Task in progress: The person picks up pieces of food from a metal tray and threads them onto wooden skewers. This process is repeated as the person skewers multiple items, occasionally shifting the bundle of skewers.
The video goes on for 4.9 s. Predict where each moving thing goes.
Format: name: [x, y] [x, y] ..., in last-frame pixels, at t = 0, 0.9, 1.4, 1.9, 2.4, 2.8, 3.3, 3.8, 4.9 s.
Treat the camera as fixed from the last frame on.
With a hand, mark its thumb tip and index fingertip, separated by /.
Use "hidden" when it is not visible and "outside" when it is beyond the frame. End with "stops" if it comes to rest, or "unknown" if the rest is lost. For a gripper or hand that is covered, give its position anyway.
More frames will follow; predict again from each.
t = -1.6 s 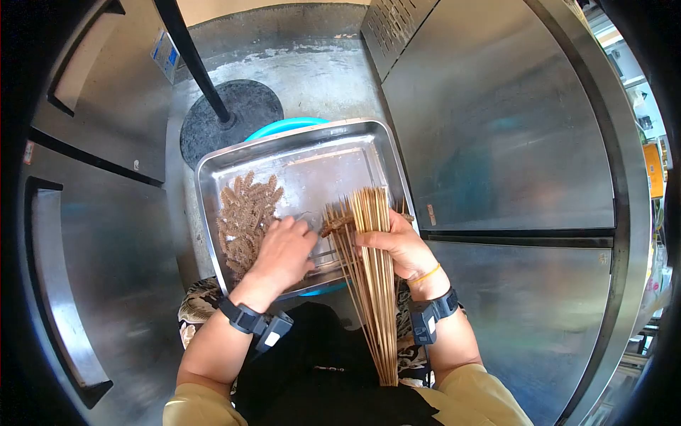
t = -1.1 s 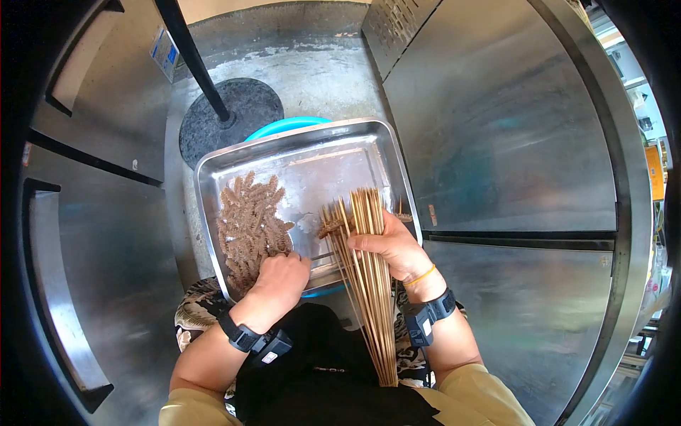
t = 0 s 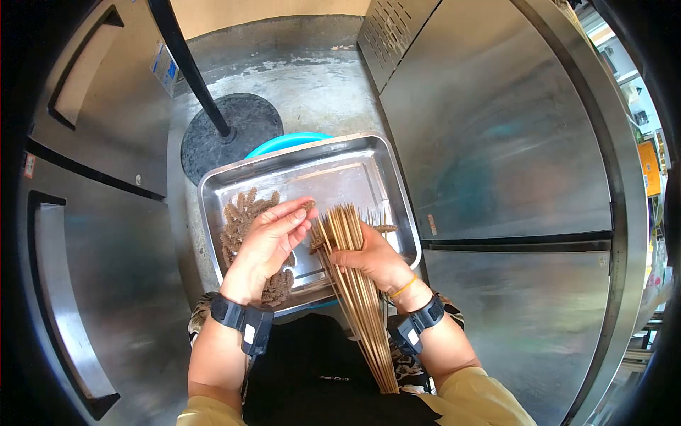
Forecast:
brown ridged food piece: [308, 206] [311, 208] [317, 217] [327, 234] [330, 236] [324, 243] [324, 242] [310, 248] [301, 252]
brown ridged food piece: hidden hidden hidden hidden hidden hidden [294, 235] [290, 209] [301, 213]
left hand: [300, 209]/[309, 200] [301, 210]/[311, 204] [307, 217]/[316, 212] [318, 235]/[326, 231] [329, 238]/[334, 240] [289, 261]/[294, 248] [289, 258]/[298, 245] [286, 214]/[290, 203] [296, 221]/[302, 208]
right hand: [331, 257]/[328, 233] [325, 259]/[324, 228] [327, 263]/[325, 230] [331, 260]/[330, 227] [343, 256]/[337, 242] [347, 256]/[340, 237] [344, 253]/[338, 231] [328, 262]/[324, 238] [319, 266]/[315, 238]

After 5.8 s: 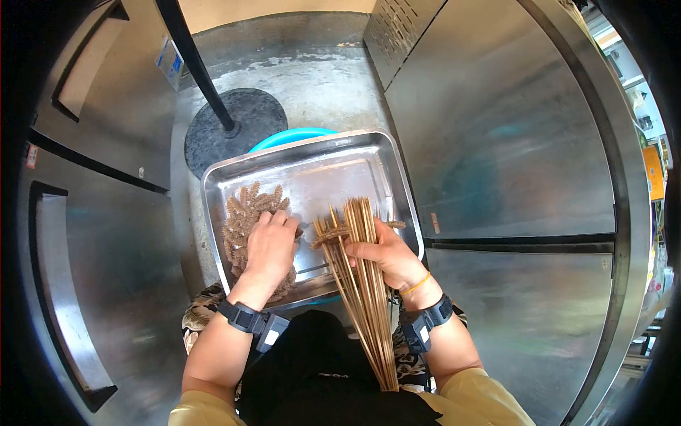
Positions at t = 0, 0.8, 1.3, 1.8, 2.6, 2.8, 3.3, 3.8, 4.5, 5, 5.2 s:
bundle of wooden skewers: [363, 277] [352, 277] [351, 279] [350, 278] [356, 277] [357, 277] [360, 281] [363, 279] [351, 279] stops
brown ridged food piece: [297, 231] [308, 205] [310, 202] [312, 208] [331, 229] [332, 231] hidden hidden hidden hidden hidden
brown ridged food piece: hidden hidden hidden hidden hidden hidden [286, 205] [302, 202] [304, 206] stops
left hand: [293, 242]/[293, 228] [302, 208]/[311, 202] [305, 211]/[311, 195] [309, 216]/[313, 200] [324, 234]/[330, 224] [327, 234]/[331, 227] [285, 218]/[283, 204] [301, 213]/[299, 202] [293, 201]/[304, 201] stops
right hand: [348, 248]/[346, 229] [331, 252]/[328, 227] [325, 255]/[325, 234] [324, 254]/[324, 234] [334, 250]/[333, 225] [342, 252]/[335, 226] [346, 252]/[342, 238] [338, 252]/[340, 235] [325, 254]/[326, 232] stops

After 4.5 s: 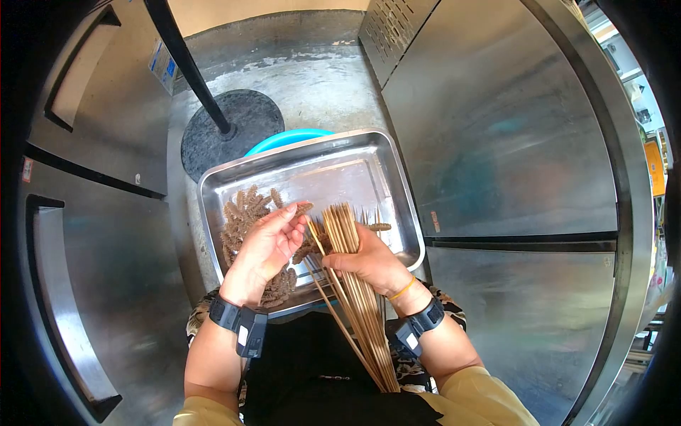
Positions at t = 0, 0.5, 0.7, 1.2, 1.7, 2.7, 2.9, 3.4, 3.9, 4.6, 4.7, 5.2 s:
brown ridged food piece: [302, 210] [304, 210] [305, 212] [312, 218] [331, 234] hidden hidden hidden hidden hidden hidden hidden
brown ridged food piece: [277, 198] [277, 198] [277, 198] [277, 198] [277, 198] [300, 200] [303, 197] [300, 202] [312, 208] [325, 224] [329, 230] [339, 233]
left hand: [290, 205]/[302, 205] [292, 207]/[303, 206] [293, 208]/[302, 207] [302, 210]/[309, 215] [327, 233]/[329, 240] [306, 208]/[301, 196] [299, 207]/[303, 192] [296, 207]/[306, 196] [304, 210]/[314, 201] [318, 226]/[324, 213] [324, 233]/[329, 220] [337, 241]/[341, 232]
right hand: [324, 259]/[324, 236] [322, 259]/[324, 235] [322, 259]/[324, 236] [324, 259]/[324, 237] [336, 250]/[336, 228] [347, 253]/[342, 228] [339, 253]/[337, 226] [324, 261]/[322, 230] [327, 260]/[326, 231] [331, 259]/[331, 230] [335, 258]/[333, 231] [352, 256]/[346, 232]

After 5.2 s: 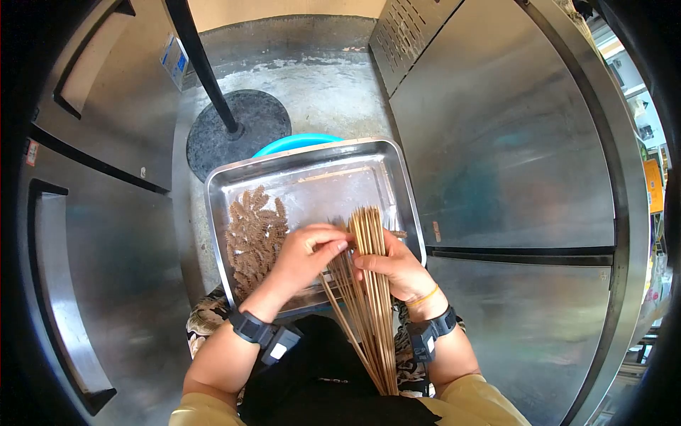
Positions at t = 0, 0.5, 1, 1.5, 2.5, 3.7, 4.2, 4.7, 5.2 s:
brown ridged food piece: [280, 208] [296, 211] [306, 216] [315, 202] [327, 213] [346, 238] hidden hidden hidden
brown ridged food piece: hidden hidden hidden hidden hidden hidden [284, 213] [311, 214] [320, 212]
left hand: [344, 246]/[348, 238] [289, 220]/[289, 205] [301, 226]/[302, 213] [312, 206]/[313, 203] [318, 215]/[324, 207] [330, 233]/[334, 224] [278, 227]/[284, 220] [305, 209]/[309, 193] [313, 216]/[316, 197]
right hand: [359, 261]/[353, 238] [358, 265]/[352, 239] [354, 265]/[347, 236] [346, 263]/[345, 242] [339, 265]/[339, 236] [357, 260]/[356, 233] [358, 264]/[353, 238] [345, 264]/[344, 237] [334, 264]/[335, 237]

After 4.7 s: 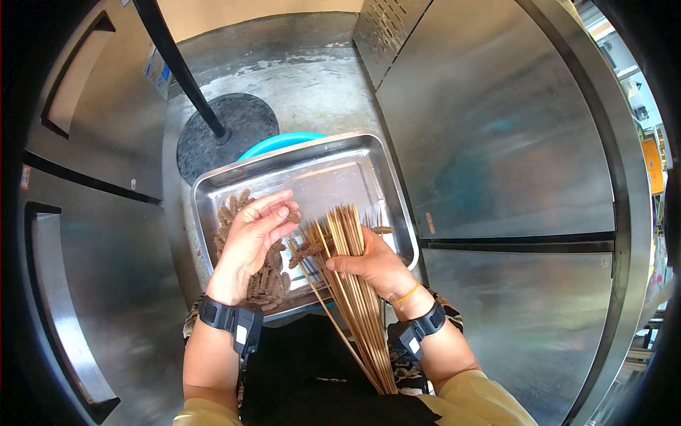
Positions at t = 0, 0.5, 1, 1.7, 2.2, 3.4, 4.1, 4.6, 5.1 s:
brown ridged food piece: [293, 215] [301, 212] [305, 211] [306, 212] [314, 221] hidden hidden hidden hidden
brown ridged food piece: hidden hidden hidden hidden hidden [260, 215] [291, 207] [299, 213] [300, 212]
left hand: [286, 210]/[290, 194] [295, 217]/[296, 197] [296, 215]/[301, 207] [293, 213]/[302, 207] [301, 224]/[308, 220] [270, 246]/[278, 231] [288, 216]/[287, 200] [295, 224]/[296, 206] [295, 224]/[297, 204]
right hand: [329, 264]/[327, 236] [317, 264]/[318, 236] [320, 265]/[319, 236] [321, 265]/[320, 233] [321, 266]/[321, 231] [342, 261]/[338, 232] [322, 262]/[320, 238] [314, 266]/[314, 238] [316, 266]/[316, 235]

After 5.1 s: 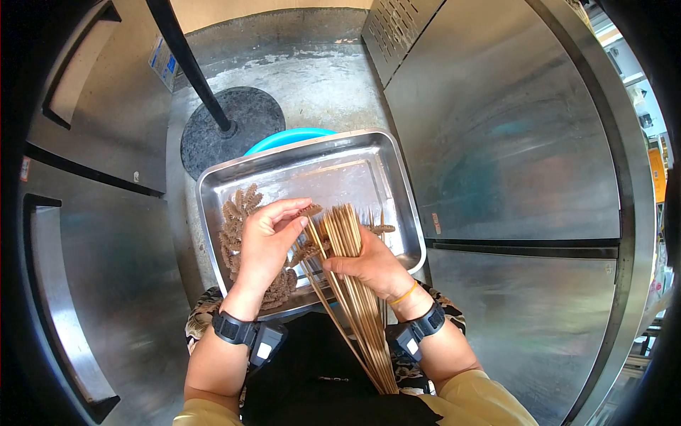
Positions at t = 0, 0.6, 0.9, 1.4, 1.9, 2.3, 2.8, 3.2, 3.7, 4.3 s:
bundle of wooden skewers: [352, 284] [354, 283] [359, 279] [369, 284] [374, 283] [373, 283] [366, 280] stops
brown ridged food piece: [311, 210] [319, 218] [334, 237] [337, 241] hidden hidden hidden hidden hidden hidden
brown ridged food piece: hidden hidden hidden hidden hidden hidden [275, 237] [275, 237] [275, 237] [291, 246]
left hand: [305, 221]/[308, 202] [311, 228]/[316, 214] [326, 245]/[332, 233] [321, 228]/[327, 220] [276, 248]/[280, 231] [281, 249]/[284, 230] [295, 288]/[297, 262] [284, 272]/[289, 260] [283, 273]/[287, 262] [285, 254]/[287, 242]
right hand: [326, 266]/[326, 233] [328, 261]/[327, 234] [334, 258]/[334, 229] [362, 264]/[351, 243] [363, 260]/[360, 241] [359, 261]/[353, 232] [352, 258]/[345, 231] stops

